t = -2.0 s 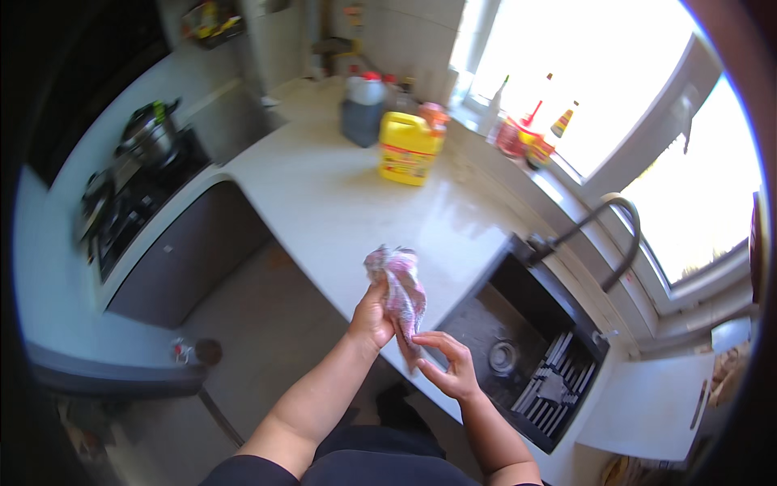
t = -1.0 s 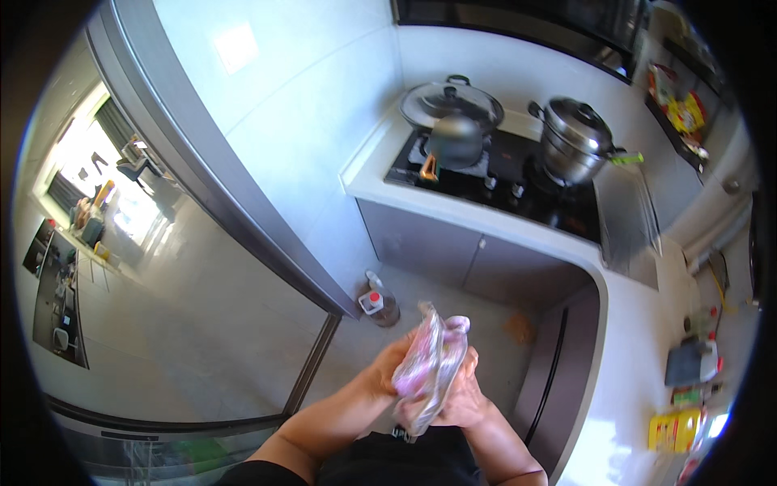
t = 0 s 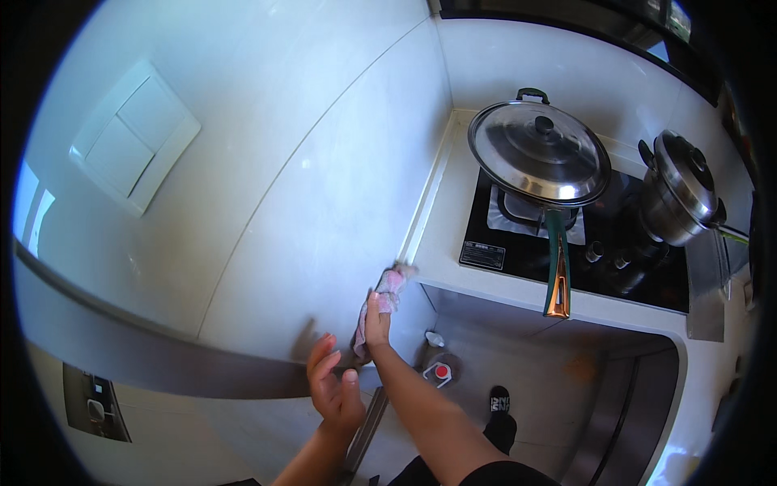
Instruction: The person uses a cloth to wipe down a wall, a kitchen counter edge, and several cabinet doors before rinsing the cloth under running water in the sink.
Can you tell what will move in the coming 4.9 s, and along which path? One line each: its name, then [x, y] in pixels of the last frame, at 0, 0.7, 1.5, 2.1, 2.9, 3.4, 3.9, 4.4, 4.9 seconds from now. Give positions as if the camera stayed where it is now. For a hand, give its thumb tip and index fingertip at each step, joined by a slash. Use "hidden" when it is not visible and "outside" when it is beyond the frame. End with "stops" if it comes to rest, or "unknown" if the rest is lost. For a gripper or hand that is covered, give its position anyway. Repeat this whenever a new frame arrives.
pink and white cloth: [384, 301] [332, 267] [365, 200] [553, 292] [635, 314] [567, 300] [483, 306] [506, 287] [517, 341]
left hand: [348, 373]/[335, 353] [287, 365]/[283, 326] [320, 353]/[323, 321] [407, 348]/[412, 335] [498, 310]/[490, 294] [482, 308]/[470, 291] [469, 318]/[457, 301] [472, 313]/[461, 298] [459, 337]/[452, 324]
right hand: [366, 291]/[366, 292] [305, 296]/[310, 263] [348, 216]/[363, 185] [496, 292]/[501, 273] [616, 325]/[620, 315] [560, 310]/[552, 304] [476, 309]/[472, 293] [488, 289]/[478, 279] [504, 338]/[498, 336]

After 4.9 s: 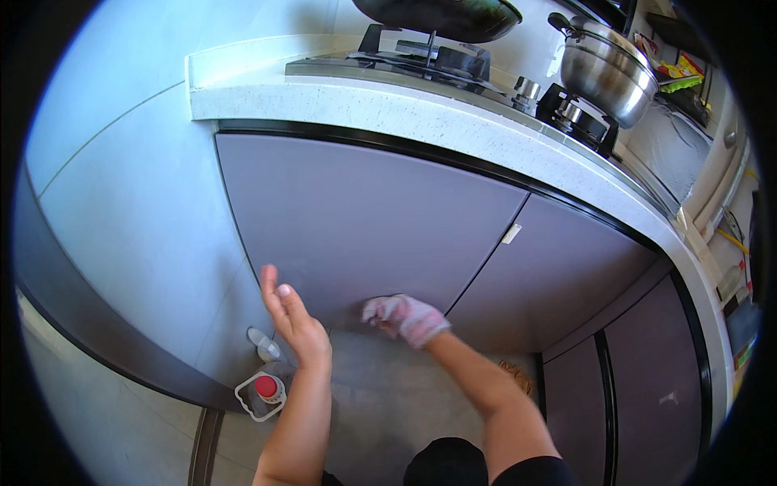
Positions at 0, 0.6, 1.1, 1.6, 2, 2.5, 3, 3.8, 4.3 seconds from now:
pink and white cloth: [407, 317] [350, 312] [280, 280] [147, 214] [228, 295] [237, 261] [322, 353] [387, 310] [297, 303]
left hand: [283, 287]/[273, 268] [303, 320]/[297, 303] [228, 334]/[232, 309] [127, 349]/[131, 315] [139, 351]/[148, 324] [173, 340]/[179, 324] [232, 396]/[230, 393] [354, 330]/[338, 302] [300, 350]/[291, 343]
right hand: [380, 311]/[368, 313] [336, 311]/[328, 302] [267, 284]/[254, 268] [158, 249]/[148, 205] [208, 278]/[211, 274] [240, 255]/[236, 239] [327, 344]/[318, 341] [389, 326]/[371, 311] [296, 317]/[274, 302]

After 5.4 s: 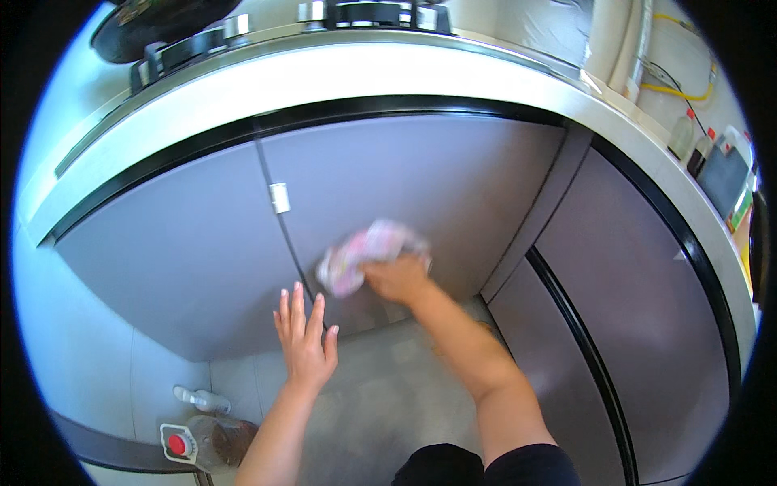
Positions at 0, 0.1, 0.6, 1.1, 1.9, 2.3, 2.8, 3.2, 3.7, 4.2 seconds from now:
pink and white cloth: [368, 253] [456, 155] [466, 220] [443, 219] [420, 150] [418, 147] [545, 164] [377, 308] [408, 314] [433, 312]
left hand: [331, 329]/[321, 297] [353, 303]/[351, 264] [351, 280]/[357, 241] [352, 282]/[356, 243] [337, 274]/[317, 230] [342, 275]/[319, 233] [339, 280]/[326, 234] [331, 300]/[327, 259] [362, 321]/[373, 292] [341, 336]/[354, 307]
right hand: [372, 271]/[361, 258] [430, 189]/[444, 166] [414, 232]/[432, 208] [413, 235]/[436, 200] [407, 165]/[414, 140] [352, 155]/[365, 127] [520, 145]/[545, 138] [400, 285]/[409, 297] [420, 300]/[411, 302] [440, 304]/[423, 302]

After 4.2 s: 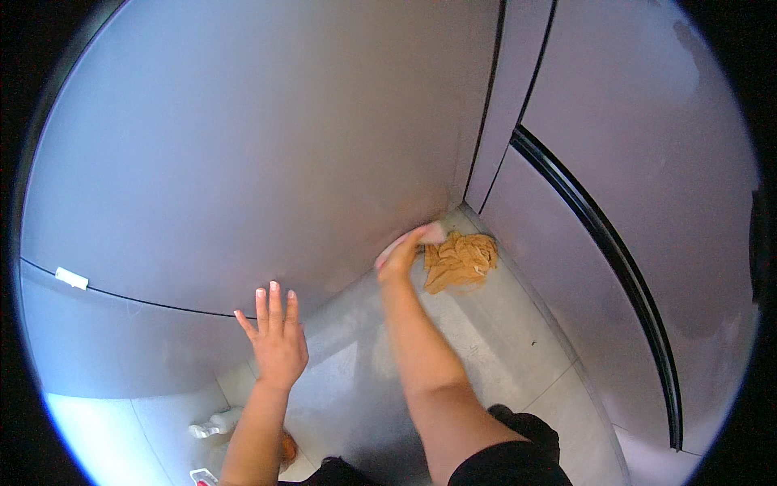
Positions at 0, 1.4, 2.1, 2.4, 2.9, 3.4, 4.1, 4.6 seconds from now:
pink and white cloth: [410, 243] [352, 281] [295, 255] [319, 306] [221, 256] [317, 317] [375, 276] [344, 291]
left hand: [294, 330]/[290, 294] [268, 349]/[273, 328] [217, 345]/[221, 342] [225, 347]/[229, 344] [195, 339]/[199, 334] [219, 341]/[225, 339] [232, 331]/[239, 329] [269, 319]/[279, 314]
right hand: [413, 233]/[396, 233] [377, 260]/[361, 256] [259, 289]/[249, 267] [307, 319]/[306, 306] [208, 304]/[199, 283] [314, 317]/[327, 305] [363, 276]/[386, 258] [338, 300]/[350, 279]

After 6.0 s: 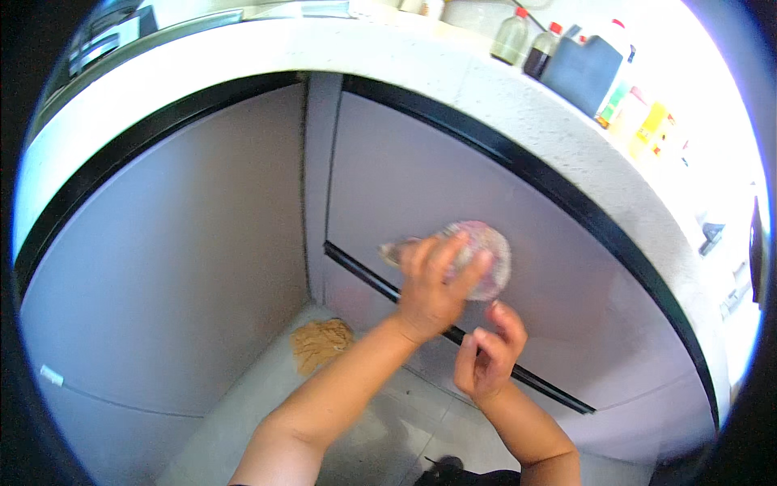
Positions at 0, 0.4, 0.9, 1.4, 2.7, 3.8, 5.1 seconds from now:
pink and white cloth: [471, 258] [481, 193] [576, 240] [623, 344] [560, 279] [584, 304] [661, 384]
left hand: [466, 273]/[470, 240] [500, 225]/[481, 191] [580, 253]/[576, 233] [611, 356]/[626, 329] [546, 225]/[543, 217] [506, 329]/[509, 273] [493, 331]/[505, 290]
right hand: [470, 338]/[474, 331] [550, 340]/[579, 332] [588, 354]/[615, 346] [628, 355]/[618, 329] [569, 277]/[591, 245] [608, 285]/[621, 257] [682, 376]/[693, 360]

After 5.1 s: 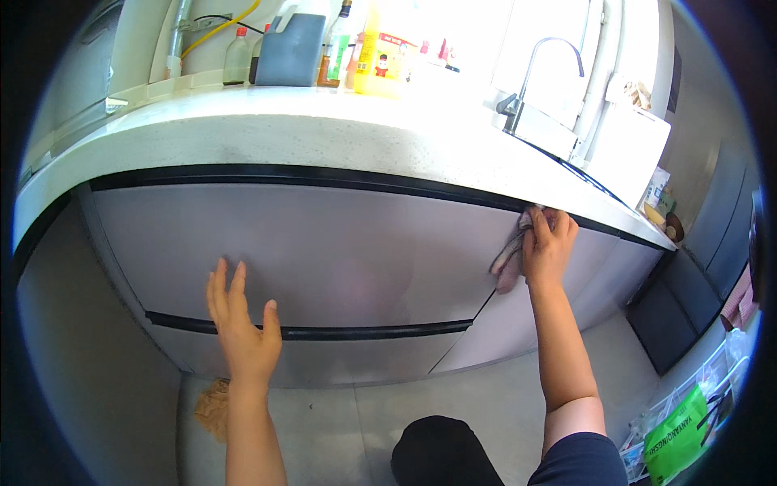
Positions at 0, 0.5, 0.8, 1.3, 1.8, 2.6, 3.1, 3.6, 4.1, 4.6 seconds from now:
pink and white cloth: [515, 253] [277, 182] [160, 188] [188, 282] [279, 224] [480, 249] [234, 320] [300, 342] [194, 329] [471, 346]
left hand: [266, 305]/[244, 265] [253, 301]/[223, 261] [195, 300]/[162, 277] [140, 327]/[127, 318] [211, 332]/[186, 296] [215, 331]/[192, 297] [211, 360]/[185, 340] [219, 369]/[196, 349] [194, 367]/[177, 350] [231, 351]/[201, 331]
right hand: [536, 230]/[535, 209] [247, 211]/[235, 186] [123, 220]/[123, 208] [204, 314]/[182, 301] [239, 277]/[238, 236] [441, 268]/[463, 240] [249, 345]/[233, 332] [312, 360]/[294, 353] [201, 346]/[188, 326] [472, 346]/[468, 332]

